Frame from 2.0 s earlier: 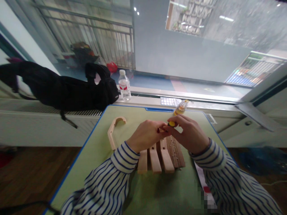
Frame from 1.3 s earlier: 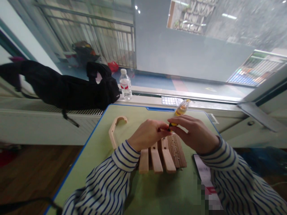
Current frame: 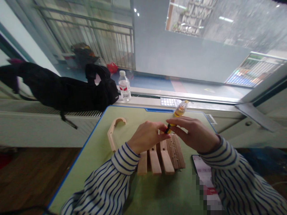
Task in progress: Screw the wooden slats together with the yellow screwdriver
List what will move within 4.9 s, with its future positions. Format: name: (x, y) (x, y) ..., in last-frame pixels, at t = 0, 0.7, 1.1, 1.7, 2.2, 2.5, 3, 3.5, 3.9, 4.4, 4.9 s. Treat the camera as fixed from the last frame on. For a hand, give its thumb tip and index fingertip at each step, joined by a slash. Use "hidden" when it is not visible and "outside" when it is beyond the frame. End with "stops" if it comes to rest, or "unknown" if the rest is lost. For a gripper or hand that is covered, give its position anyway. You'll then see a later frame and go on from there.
left hand: (170, 136)/(168, 131) (168, 135)/(171, 135) (171, 136)/(170, 131) (170, 135)/(171, 131) (171, 135)/(170, 132) (171, 134)/(172, 133) (170, 132)/(173, 129) (171, 134)/(171, 133) (170, 134)/(173, 133) (170, 133)/(173, 134) (173, 134)/(170, 134)

